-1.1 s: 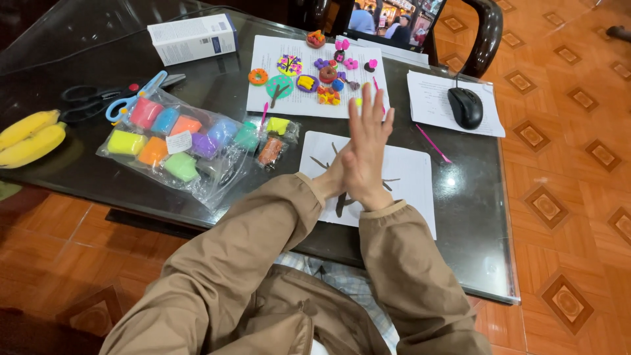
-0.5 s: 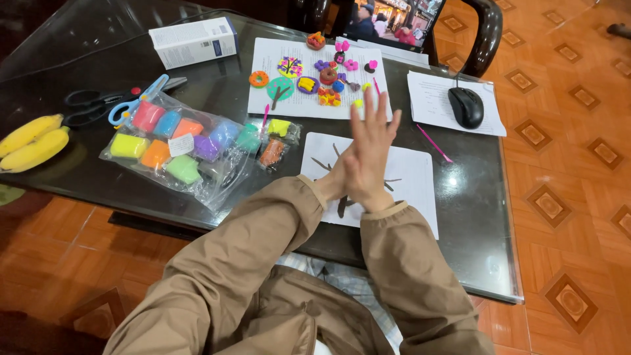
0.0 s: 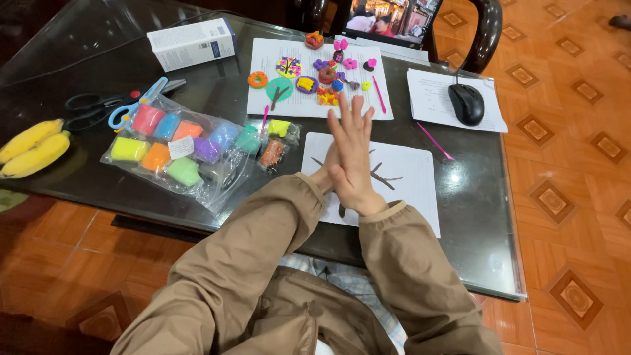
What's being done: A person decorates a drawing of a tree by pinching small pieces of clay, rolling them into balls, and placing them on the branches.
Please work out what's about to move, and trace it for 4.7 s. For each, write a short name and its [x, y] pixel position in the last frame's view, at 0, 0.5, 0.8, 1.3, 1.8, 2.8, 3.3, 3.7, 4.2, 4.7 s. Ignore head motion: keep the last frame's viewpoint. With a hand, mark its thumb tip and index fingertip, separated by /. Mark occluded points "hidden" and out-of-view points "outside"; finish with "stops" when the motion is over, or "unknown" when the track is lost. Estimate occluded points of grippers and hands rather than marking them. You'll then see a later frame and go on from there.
left hand: [324, 164]/[336, 108] [324, 163]/[338, 108] [365, 123]/[384, 108] [364, 124]/[384, 111] [326, 165]/[335, 115] [356, 117]/[379, 100] [365, 121]/[389, 107] [351, 113]/[373, 103] [369, 121]/[387, 114] [358, 112]/[382, 105]
right hand: [340, 154]/[344, 100] [369, 143]/[379, 86] [375, 136]/[382, 83] [364, 152]/[366, 91] [354, 153]/[356, 93] [381, 129]/[385, 86] [366, 139]/[365, 93] [352, 152]/[349, 102] [386, 121]/[385, 93] [373, 130]/[377, 85]

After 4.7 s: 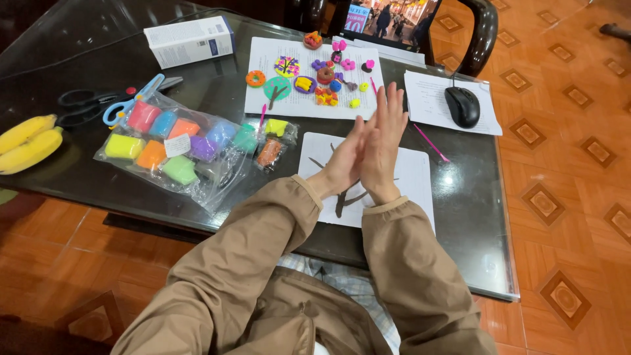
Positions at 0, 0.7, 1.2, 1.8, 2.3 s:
left hand: [356, 116]/[380, 109] [343, 108]/[368, 93] [358, 119]/[378, 105] [354, 114]/[371, 98] [351, 118]/[372, 110]
right hand: [371, 133]/[375, 89] [354, 150]/[362, 99] [366, 148]/[374, 95] [339, 169]/[345, 109] [359, 151]/[365, 93]

